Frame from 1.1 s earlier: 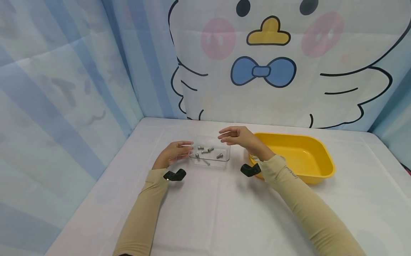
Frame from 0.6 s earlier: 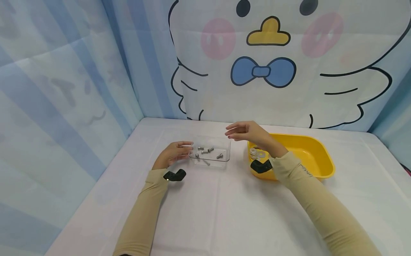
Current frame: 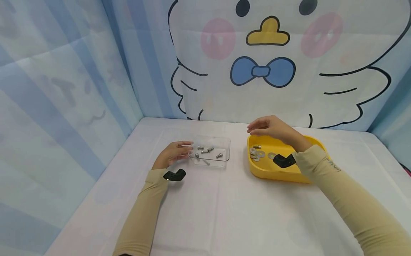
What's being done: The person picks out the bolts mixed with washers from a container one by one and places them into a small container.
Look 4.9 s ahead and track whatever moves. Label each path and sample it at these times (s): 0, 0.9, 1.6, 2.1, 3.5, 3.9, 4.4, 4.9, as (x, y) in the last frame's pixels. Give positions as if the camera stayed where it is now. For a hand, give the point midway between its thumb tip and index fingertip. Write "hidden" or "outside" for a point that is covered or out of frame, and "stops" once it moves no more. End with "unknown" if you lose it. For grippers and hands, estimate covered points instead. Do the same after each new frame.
right hand: (250, 132) (259, 142) (258, 145) (258, 147) (257, 151) (259, 152) stops

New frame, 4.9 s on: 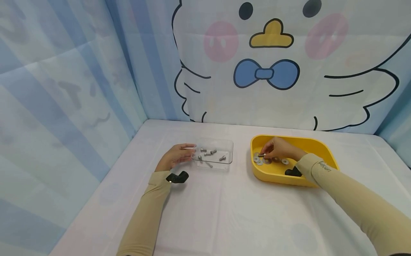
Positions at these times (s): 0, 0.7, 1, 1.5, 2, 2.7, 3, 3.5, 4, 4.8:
small metal bolt: (261, 156) (262, 150) (262, 149) (267, 140) (268, 130) (259, 122) (251, 121) (236, 122) (225, 125) (219, 133)
right hand: (263, 156) (263, 150) (263, 148) (268, 139) (271, 130) (261, 122) (253, 121) (239, 122) (229, 125) (220, 130)

